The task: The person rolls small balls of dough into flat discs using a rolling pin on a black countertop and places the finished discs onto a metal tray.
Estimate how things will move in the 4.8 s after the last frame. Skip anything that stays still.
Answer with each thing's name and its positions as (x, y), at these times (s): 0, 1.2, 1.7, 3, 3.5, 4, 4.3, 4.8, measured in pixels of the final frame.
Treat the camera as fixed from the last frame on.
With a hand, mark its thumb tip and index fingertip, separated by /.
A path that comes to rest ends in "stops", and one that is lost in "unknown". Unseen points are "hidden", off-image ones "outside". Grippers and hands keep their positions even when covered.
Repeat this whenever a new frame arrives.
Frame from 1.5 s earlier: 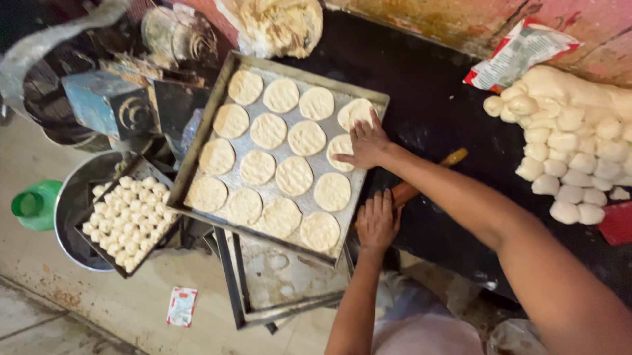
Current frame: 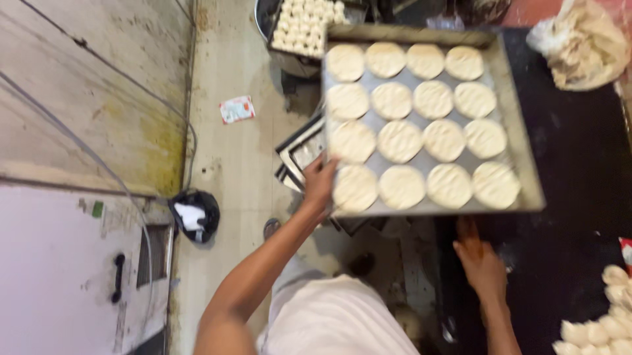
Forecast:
metal tray of dough discs: (425, 123) outside outside outside stops
wooden rolling pin: (470, 242) (266, 78) outside outside outside (180, 37) (205, 84) (263, 168)
small stained metal tray: (309, 151) (309, 151) (309, 151) (309, 151) (309, 151) (309, 151) (309, 151) (342, 139)
left hand: (336, 159)/(338, 152) outside outside outside outside (258, 20)/(267, 30) (286, 63)/(289, 70) (324, 120)/(322, 122)
right hand: (454, 246)/(477, 249) (248, 64)/(263, 77) outside/(264, 1) outside outside (179, 13)/(178, 26) (207, 62)/(206, 73) (271, 156)/(264, 158)

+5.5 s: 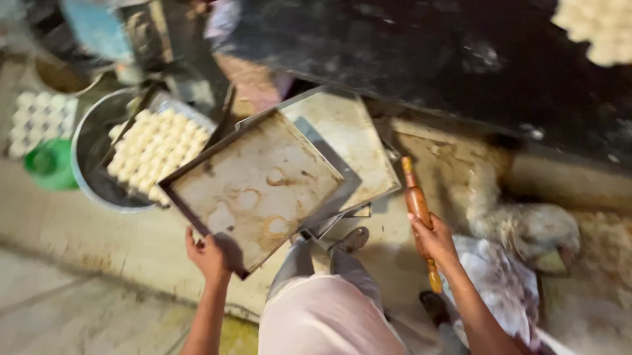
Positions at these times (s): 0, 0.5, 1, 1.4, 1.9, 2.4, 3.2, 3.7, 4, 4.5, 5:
wooden rolling pin: (421, 217) (356, 193) (382, 194) (395, 168) (437, 142) (461, 156) (447, 248) (439, 302) (449, 272) (451, 213) (455, 216)
small stained metal tray: (253, 189) (146, 170) (158, 113) stops
large empty metal tray: (341, 143) (341, 143) (341, 143) (313, 141) (265, 177) (248, 139) (473, 272) outside outside outside outside
left hand: (212, 235)/(194, 224) (143, 214)/(137, 213) (235, 169)/(218, 158) (272, 164)/(271, 173) (224, 239)/(229, 248) (228, 218)/(231, 224) (408, 226)/(401, 235) (517, 306)/(499, 310) (556, 323)/(521, 321) outside outside
right hand: (408, 218)/(415, 227) (346, 194)/(353, 201) (368, 195)/(383, 206) (382, 172)/(394, 183) (427, 147)/(433, 151) (452, 159)/(457, 168) (451, 305)/(438, 313) (487, 331)/(462, 319) (504, 282)/(476, 274) (440, 215)/(436, 224) (445, 214)/(443, 222)

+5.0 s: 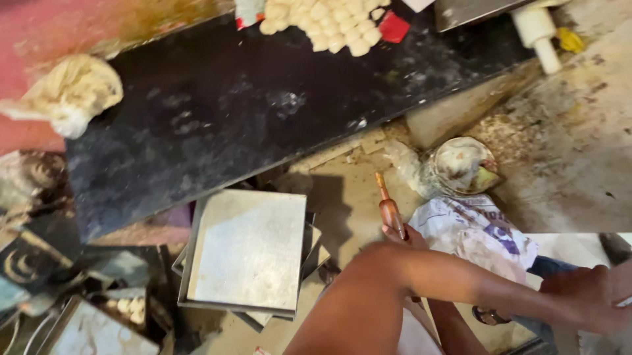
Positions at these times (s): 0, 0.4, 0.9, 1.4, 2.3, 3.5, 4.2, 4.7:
wooden rolling pin: (393, 223) (401, 210) (400, 200) (575, 208) (450, 233) (391, 166) (302, 161) (279, 157)
large empty metal tray: (611, 313) (626, 314) hidden hidden hidden hidden hidden hidden
large shiny metal tray: (246, 250) (246, 250) (246, 250) (216, 271) (209, 290) (120, 240) (140, 238) (140, 238)
small piece of dough: (320, 43) (320, 43) (320, 43) (320, 43) (320, 43) (320, 43) (343, 93) (343, 142)
left hand: outside/(596, 301) outside/(600, 283) (547, 259)/(562, 228) (257, 291)/(274, 288) (221, 281)/(232, 281) (133, 310)/(134, 312) (301, 174)/(286, 154) (280, 167)/(259, 152)
right hand: (384, 228)/(389, 234) (392, 216)/(397, 225) (391, 204)/(396, 214) (564, 209)/(556, 215) (465, 210)/(443, 215) (377, 161)/(381, 165) (341, 105)/(342, 79) (348, 158)/(348, 130)

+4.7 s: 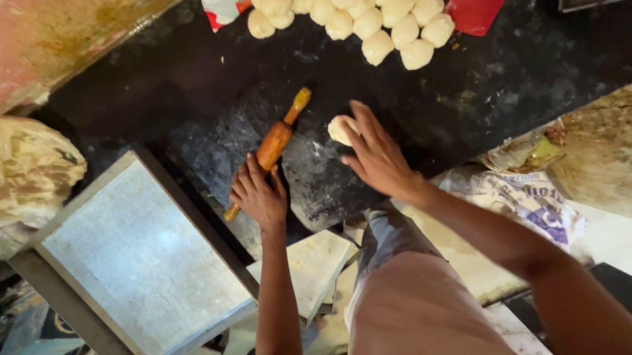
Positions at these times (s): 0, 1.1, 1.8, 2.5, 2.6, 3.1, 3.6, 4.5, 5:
wooden rolling pin: (270, 153) (272, 143) (269, 137) (273, 135) (273, 126) (316, 128) (301, 114) (287, 145) (258, 141)
small piece of dough: (342, 129) (333, 134) (326, 142) (337, 143) (341, 125) (318, 116) (318, 116) (318, 116) (257, 199)
left hand: (273, 164)/(245, 152) (278, 161)/(254, 145) (275, 154)/(250, 137) (277, 153)/(252, 136) (279, 151)/(252, 133) (325, 146)/(298, 119) (285, 97)/(256, 92) (283, 159)/(264, 141) (259, 164)/(234, 156)
right hand: (350, 148)/(346, 115) (336, 129)/(322, 110) (339, 139)/(314, 139) (330, 184)/(324, 120) (327, 186)/(328, 131) (340, 91)/(351, 94) (312, 59)/(330, 63) (331, 90)/(332, 66) (242, 200)/(242, 198)

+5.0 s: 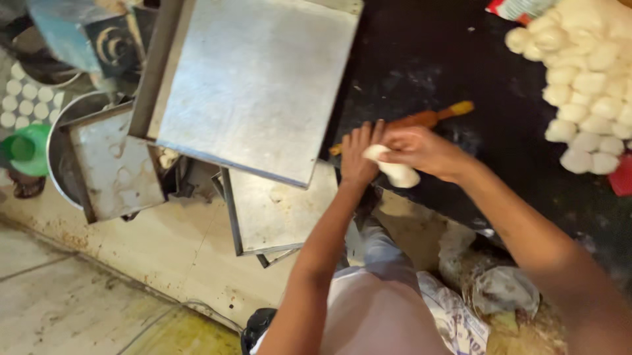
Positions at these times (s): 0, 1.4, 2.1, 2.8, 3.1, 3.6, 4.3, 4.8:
wooden rolling pin: (405, 126) (382, 133) (391, 152) (397, 137) (420, 127) (439, 113) (456, 110) (465, 108)
small piece of dough: (393, 167) (336, 198) stops
small piece of dough: (578, 160) (578, 160) (578, 160) (578, 160) (544, 162) (479, 169) (475, 144) (478, 166)
left hand: (385, 143)/(377, 119) (377, 149)/(361, 131) (383, 169)/(370, 146) (386, 150)/(383, 124) (407, 140)/(406, 114) (420, 124)/(422, 98) (433, 120)/(437, 94) (442, 118)/(447, 91)
right hand: (382, 157)/(379, 155) (497, 167)/(515, 150) (465, 203)/(483, 183) (475, 203)/(497, 181) (524, 172)/(562, 164) (491, 192)/(504, 171) (493, 162)/(496, 138) (437, 197)/(476, 166)

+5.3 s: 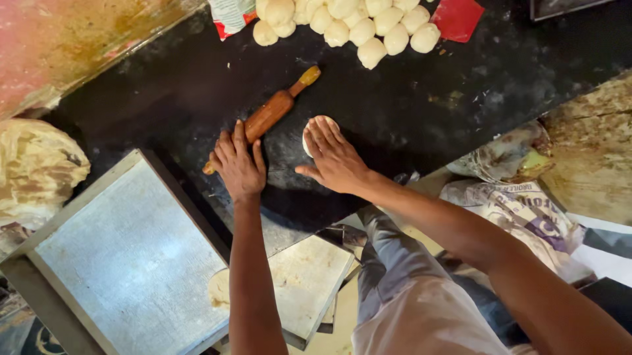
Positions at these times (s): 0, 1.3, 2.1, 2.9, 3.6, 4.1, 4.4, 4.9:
wooden rolling pin: (264, 118) (310, 161) (315, 193) (311, 159) (271, 150) (269, 151) (268, 148) (263, 145)
small piece of dough: (320, 136) (335, 150) stops
left hand: (257, 141)/(237, 121) (287, 165)/(268, 162) (305, 201)/(287, 180) (306, 176)/(279, 150) (275, 168)/(245, 164) (274, 169)/(242, 165) (273, 167)/(241, 163) (268, 164)/(237, 160)
right hand: (299, 173)/(310, 127) (328, 118)/(338, 118) (345, 166)/(352, 170) (345, 133)/(356, 138) (351, 141)/(358, 116) (349, 138)/(356, 113) (348, 134)/(354, 110) (342, 128)/(347, 105)

